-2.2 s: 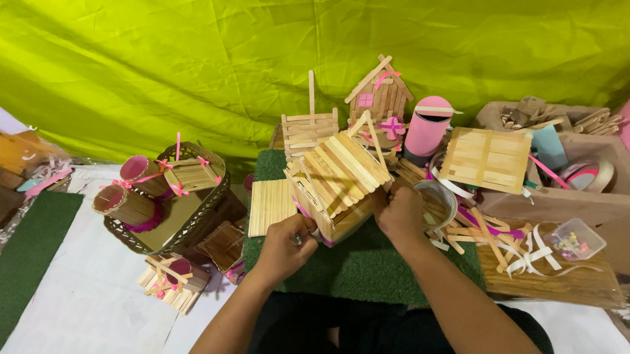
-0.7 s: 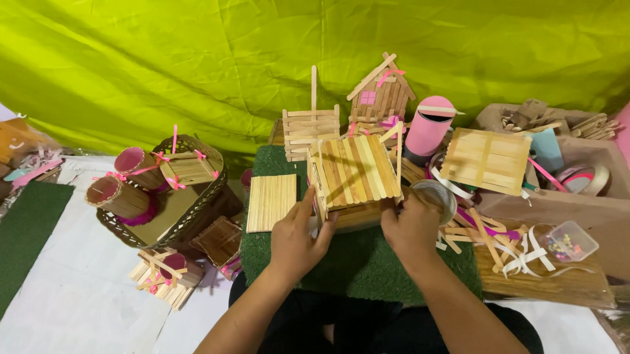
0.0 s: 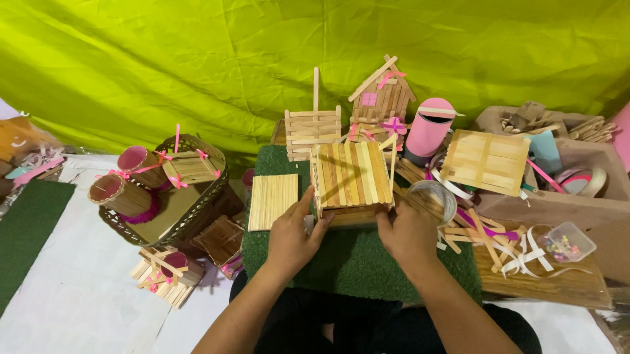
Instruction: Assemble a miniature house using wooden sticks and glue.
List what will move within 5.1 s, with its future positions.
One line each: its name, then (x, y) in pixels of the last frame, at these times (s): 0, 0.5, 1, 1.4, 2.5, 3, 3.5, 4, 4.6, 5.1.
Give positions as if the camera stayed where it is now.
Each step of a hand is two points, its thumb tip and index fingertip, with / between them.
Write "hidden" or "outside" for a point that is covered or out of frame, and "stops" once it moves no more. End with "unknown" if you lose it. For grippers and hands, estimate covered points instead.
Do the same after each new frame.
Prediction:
crumpled white paper scrap: (308, 224) (337, 269) (367, 267) (387, 265) (363, 251) (370, 259) (375, 258) (441, 236) (490, 223) (495, 221)
left hand: (329, 219)/(312, 188) (328, 252)/(330, 259) (382, 266)/(383, 259) (383, 268)/(386, 244) (366, 257)/(378, 248) (368, 271)/(375, 243) (373, 262)/(371, 265) (381, 268)/(372, 269) (388, 275)/(377, 272) (388, 274)/(376, 271)
right hand: (379, 214)/(391, 223) (347, 291)/(350, 259) (387, 266)/(385, 272) (395, 261)/(384, 258) (379, 257)/(369, 247) (377, 265)/(375, 259) (382, 266)/(380, 258) (453, 248)/(453, 243) (510, 235)/(504, 227) (466, 242)/(470, 239)

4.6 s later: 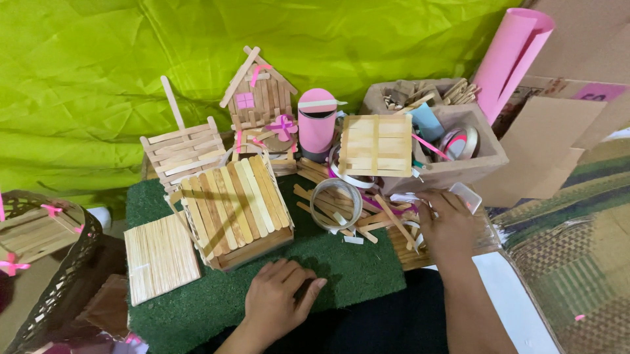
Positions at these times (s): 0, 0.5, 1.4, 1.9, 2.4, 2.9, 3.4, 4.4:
wooden popsicle stick: hidden (376, 225) (288, 274) (272, 253) (273, 261) (271, 253) stops
left hand: (324, 282)/(313, 281) (323, 282)/(311, 282) (265, 287)/(260, 283) (245, 273)/(235, 268) (240, 277)/(234, 275) (238, 271)/(234, 272) stops
right hand: (424, 201)/(418, 195) (390, 218)/(392, 214) (315, 267)/(307, 260) (306, 248)/(304, 243) (308, 248)/(304, 245) (304, 242)/(304, 236) stops

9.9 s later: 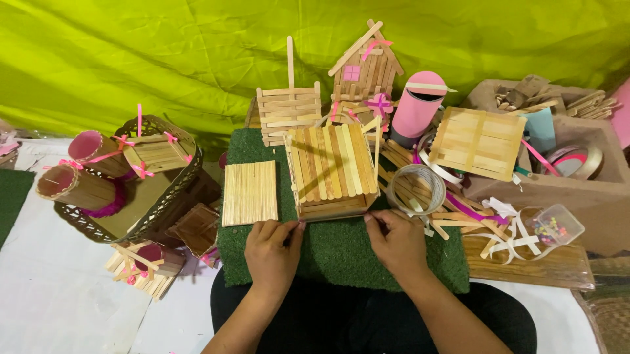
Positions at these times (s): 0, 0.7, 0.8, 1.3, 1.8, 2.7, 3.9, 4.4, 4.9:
wooden popsicle stick: hidden hidden hidden hidden hidden hidden (444, 235) (345, 238) (336, 222)
left hand: (303, 222)/(298, 224) (305, 221)/(298, 226) (305, 221)/(297, 226) (304, 222)/(296, 228) (303, 224)/(293, 226) (301, 224)/(293, 225) (319, 257)/(316, 244) (315, 248)/(316, 241) (305, 227)/(301, 222)
right hand: (367, 218)/(366, 218) (366, 218)/(363, 215) (366, 219)/(364, 215) (365, 218)/(365, 216) (366, 217)/(367, 218) (449, 232)/(438, 219) (488, 237)/(497, 228) (371, 236)/(370, 229) (366, 223)/(365, 216)

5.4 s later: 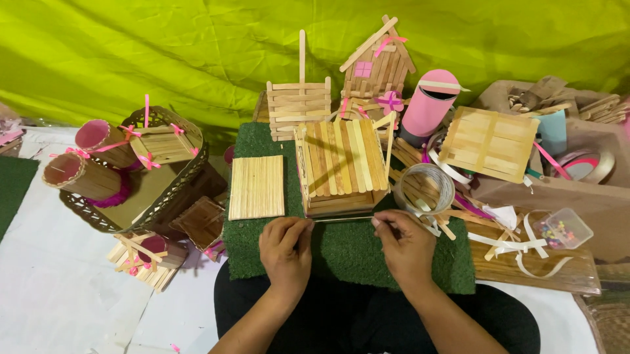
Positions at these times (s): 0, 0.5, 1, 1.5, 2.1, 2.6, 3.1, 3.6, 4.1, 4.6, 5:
wooden popsicle stick: (343, 219) (343, 215) (341, 211) (342, 211) (342, 211) (340, 212) (341, 211) (341, 210) (342, 206) stops
left hand: (310, 223)/(310, 222) (310, 221)/(306, 220) (309, 218)/(307, 220) (309, 217)/(307, 220) (307, 217)/(302, 214) (309, 219)/(300, 216) (311, 217)/(305, 217) (319, 218)/(301, 217) (323, 217)/(301, 216) (321, 215)/(301, 216) (318, 212)/(302, 215)
right hand: (376, 221)/(373, 217) (378, 219)/(377, 215) (376, 221)/(376, 213) (375, 221)/(375, 215) (377, 220)/(377, 212) (374, 214)/(377, 212) (374, 212)/(377, 211) (368, 214)/(377, 209) (361, 211)/(374, 211) (360, 210)/(375, 211) (369, 207)/(375, 208)

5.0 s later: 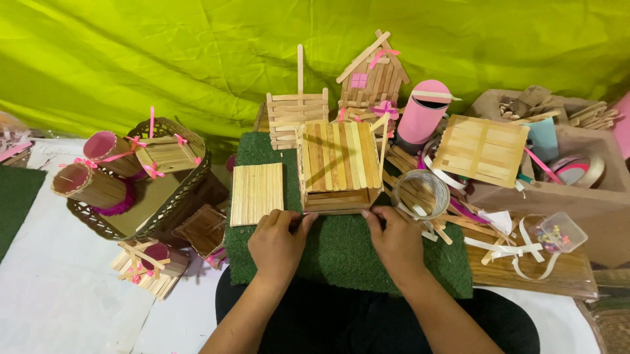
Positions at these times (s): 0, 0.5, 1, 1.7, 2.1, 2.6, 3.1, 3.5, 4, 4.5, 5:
wooden popsicle stick: hidden hidden hidden (500, 226) (376, 235) (337, 230) (338, 224) (340, 214) (338, 216) (337, 215) (336, 211)
left hand: (313, 218)/(298, 221) (307, 216)/(296, 222) (302, 217)/(298, 221) (303, 215)/(300, 217) (306, 223)/(303, 222) (307, 232)/(303, 223) (304, 225)/(304, 225) (306, 218)/(308, 211) (308, 221)/(305, 216) stops
right hand: (363, 213)/(370, 213) (434, 236)/(428, 229) (453, 222)/(453, 217) (517, 224)/(523, 217) (402, 232)/(406, 225) (368, 234)/(368, 232) (370, 230)/(368, 219) (371, 219)/(372, 211) stops

